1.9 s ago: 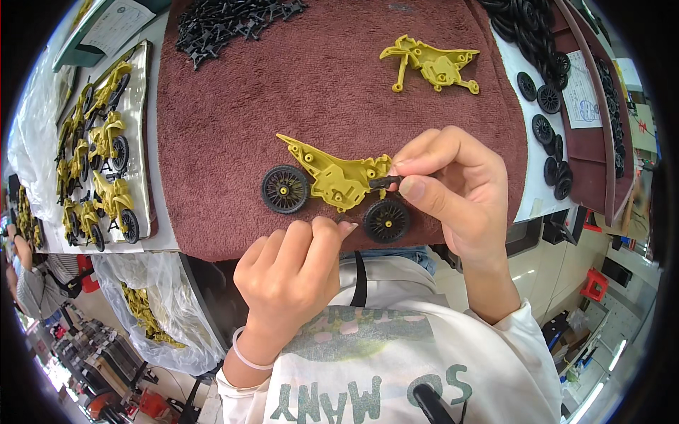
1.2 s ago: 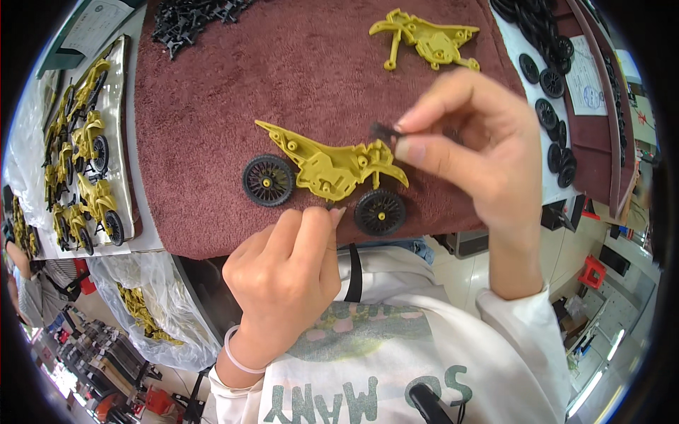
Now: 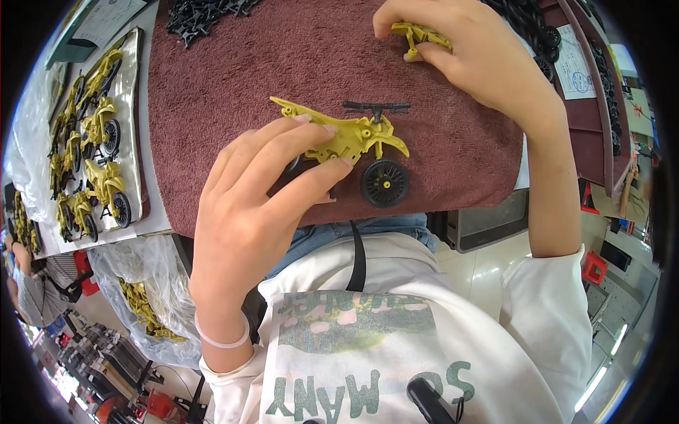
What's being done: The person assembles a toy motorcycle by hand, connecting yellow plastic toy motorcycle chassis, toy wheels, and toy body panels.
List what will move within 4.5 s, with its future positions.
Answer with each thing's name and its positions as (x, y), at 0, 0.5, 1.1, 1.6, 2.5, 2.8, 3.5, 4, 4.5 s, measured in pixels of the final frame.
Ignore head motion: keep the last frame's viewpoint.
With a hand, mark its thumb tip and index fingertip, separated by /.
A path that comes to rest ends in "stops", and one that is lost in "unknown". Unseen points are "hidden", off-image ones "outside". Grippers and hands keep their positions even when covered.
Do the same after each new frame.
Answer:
black toy handlebar: (377, 107) (365, 99) (366, 98) (381, 106) (391, 135) (390, 188) (419, 217) hidden hidden
yellow motorcycle chassis with two black wheels: (339, 138) (347, 131) (337, 143) (351, 148) (342, 164) (330, 177) (356, 211) (386, 225) (384, 193)
yellow motorcycle body panel: (426, 36) (457, 96) (343, 128) (354, 133) (344, 153) (326, 182) (366, 204) (385, 216) (392, 194)
left hand: (312, 194)/(328, 163) (341, 199)/(334, 146) (309, 169)/(315, 111) (315, 168)/(329, 113) (317, 177)/(297, 124) (321, 193)/(293, 161) (351, 300)/(263, 137) (352, 239)/(324, 213) (333, 240)/(305, 195)
right hand: (422, 46)/(392, 24) (500, 90)/(481, 46) (384, 133)/(384, 85) (390, 144)/(395, 104) (365, 172)/(376, 88) (368, 195)/(370, 139) (376, 253)/(357, 196) (346, 244)/(334, 193) (346, 246)/(335, 168)

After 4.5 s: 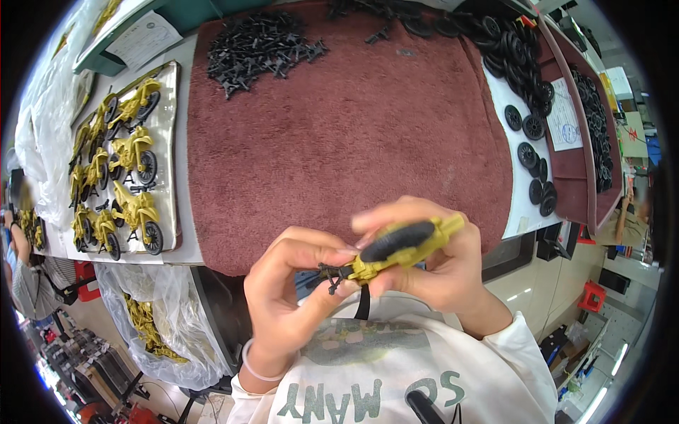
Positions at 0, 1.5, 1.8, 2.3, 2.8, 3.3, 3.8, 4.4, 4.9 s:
yellow motorcycle chassis with two black wheels: (393, 252) (87, 119) (99, 123) (85, 133) stops
yellow motorcycle body panel: (399, 254) (86, 115) (99, 118) (85, 130) stops
yellow motorcycle chassis half: hidden hidden hidden hidden hidden (285, 41) (365, 247) (563, 229) (346, 204)
yellow motorcycle body panel: hidden hidden hidden hidden outside (282, 90) (360, 237) (268, 246) (210, 201)
left hand: (353, 288)/(334, 254) (101, 109)/(94, 93) (107, 122)/(102, 106) (87, 106)/(85, 83) outside (347, 109)/(308, 42) (337, 283)/(389, 203) (219, 262)/(296, 212) (168, 189)/(191, 159)
right hand: (363, 293)/(360, 237) (337, 215)/(320, 196) (345, 223)/(329, 209) (377, 216)/(364, 200) (386, 207)/(377, 196) (348, 205)/(358, 132) (361, 266)/(354, 275) (571, 213)/(565, 195) (379, 180)/(378, 170)

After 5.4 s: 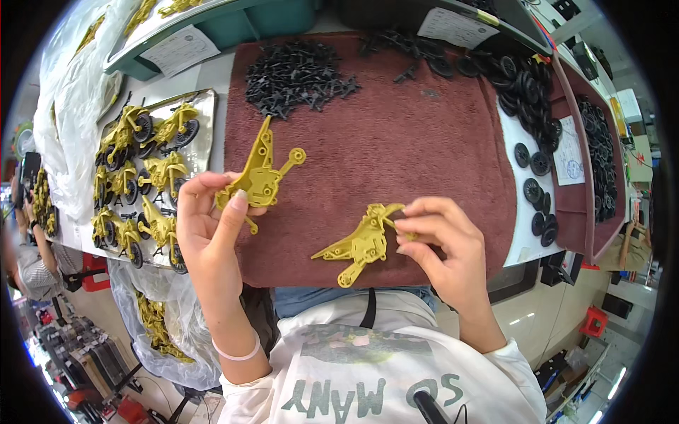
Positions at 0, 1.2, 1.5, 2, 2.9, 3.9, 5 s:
yellow motorcycle chassis half: (363, 244) (292, 247) stops
yellow motorcycle body panel: (256, 178) (285, 196) stops
yellow motorcycle chassis half: hidden outside outside (399, 247) (395, 304) (406, 233) (399, 242)
yellow motorcycle body panel: hidden outside outside (383, 249) (386, 306) (291, 253) (379, 190)
left hand: (239, 194)/(226, 175) outside outside (364, 288)/(409, 217) (418, 335)/(408, 293) (290, 281)/(282, 214) (346, 112)/(337, 86)
right hand: (403, 242)/(405, 224) (383, 243)/(379, 223) (411, 220)/(408, 201) (385, 282)/(374, 281) (405, 322)/(405, 320) (431, 216)/(438, 211) (432, 230)/(437, 219)

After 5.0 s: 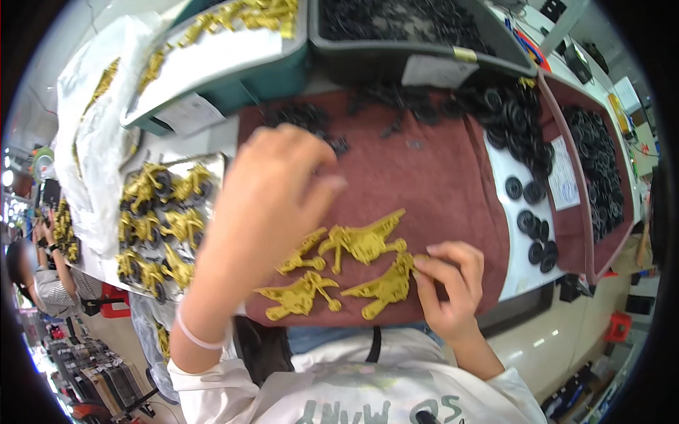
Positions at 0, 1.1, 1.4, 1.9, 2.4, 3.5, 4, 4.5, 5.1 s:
yellow motorcycle chassis half: hidden (372, 274) (384, 314) (346, 315) (327, 286) (382, 213) (423, 209) (454, 262) (459, 257)
yellow motorcycle body panel: hidden (385, 270) (392, 320) (526, 290) (466, 250) (467, 250) (450, 208) stops
left hand: (326, 178)/(316, 154) (384, 290)/(386, 245) (402, 352)/(412, 301) (304, 314)/(364, 294) (300, 287)/(299, 267) (361, 211)/(336, 200) (414, 210)/(393, 194) (432, 298)/(446, 266) (278, 231)/(276, 193)
right hand: (420, 272)/(421, 263) (377, 310)/(369, 309) (379, 345)/(380, 341) (532, 316)/(524, 294) (485, 257)/(485, 247) (492, 253)/(491, 244) (476, 221)/(476, 208) (472, 248)/(473, 235) (488, 238)/(493, 219)

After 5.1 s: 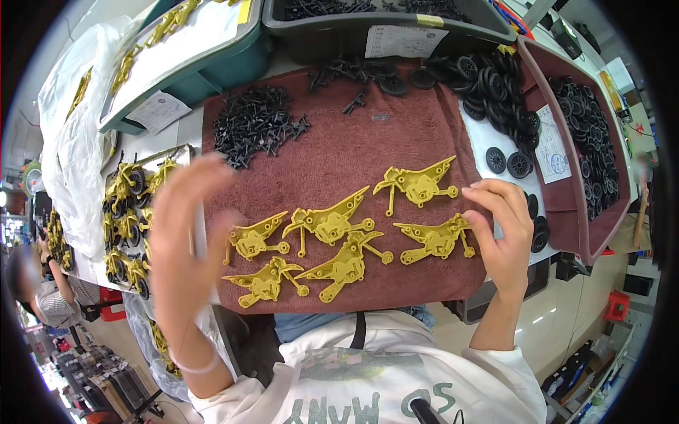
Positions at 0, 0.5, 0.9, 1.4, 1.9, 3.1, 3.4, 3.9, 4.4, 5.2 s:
black spoked toy wheel: hidden hidden (462, 89) (408, 163) (408, 267) (401, 260) (411, 247) stops
black spoked toy wheel: hidden (518, 205) (518, 205) (497, 239) (491, 233) (468, 254) stops
black spoked toy wheel: (495, 160) (495, 160) (495, 160) (495, 160) (495, 160) (495, 160) (495, 160) (430, 218) (309, 302) (324, 298)
black spoked toy wheel: hidden hidden hidden (517, 205) (517, 205) (517, 205) (517, 205) (528, 212) (412, 261) (377, 271)
left hand: (241, 215)/(236, 178) (443, 131)/(457, 104) (462, 99)/(463, 74) (415, 188)/(429, 139) (404, 284)/(420, 248) (395, 276)/(411, 249) (448, 244)/(469, 211) (492, 171)/(499, 151) (342, 324)/(332, 273) (318, 313)/(332, 296)
right hand: (469, 216)/(474, 195) (511, 193)/(516, 182) (534, 202)/(539, 181) (495, 244)/(497, 223) (483, 251)/(491, 224) (450, 279)/(462, 249) (495, 242)/(503, 217) (517, 223)/(527, 199) (415, 286)/(415, 254) (379, 298)/(370, 267)

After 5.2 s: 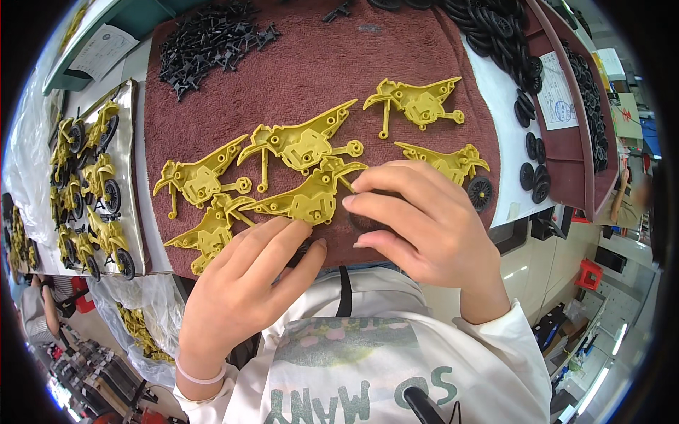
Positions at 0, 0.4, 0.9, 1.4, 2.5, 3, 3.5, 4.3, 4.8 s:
black spoked toy wheel: (300, 252) (296, 255) (291, 260) (280, 252) (295, 241) (295, 241) (295, 241) (295, 241) hidden
black spoked toy wheel: (369, 212) (368, 209) (382, 210) (383, 210) (381, 205) (381, 205) (381, 205) (381, 205) hidden
black spoked toy wheel: hidden hidden hidden hidden hidden hidden hidden (131, 225) (211, 278)
black spoked toy wheel: hidden hidden hidden hidden hidden hidden hidden (528, 69) (284, 244)
left hand: (293, 272)/(311, 248) (292, 276)/(311, 249) (303, 272)/(287, 232) (312, 265)/(302, 231) (359, 50)/(371, 36) (445, 18)/outside (438, 25)/(434, 6) (172, 251)/(124, 189) (236, 287)/(200, 261)
right hand: (372, 248)/(361, 207) (372, 239)/(366, 198) (377, 234)/(379, 197) (370, 233)/(378, 199) unknown

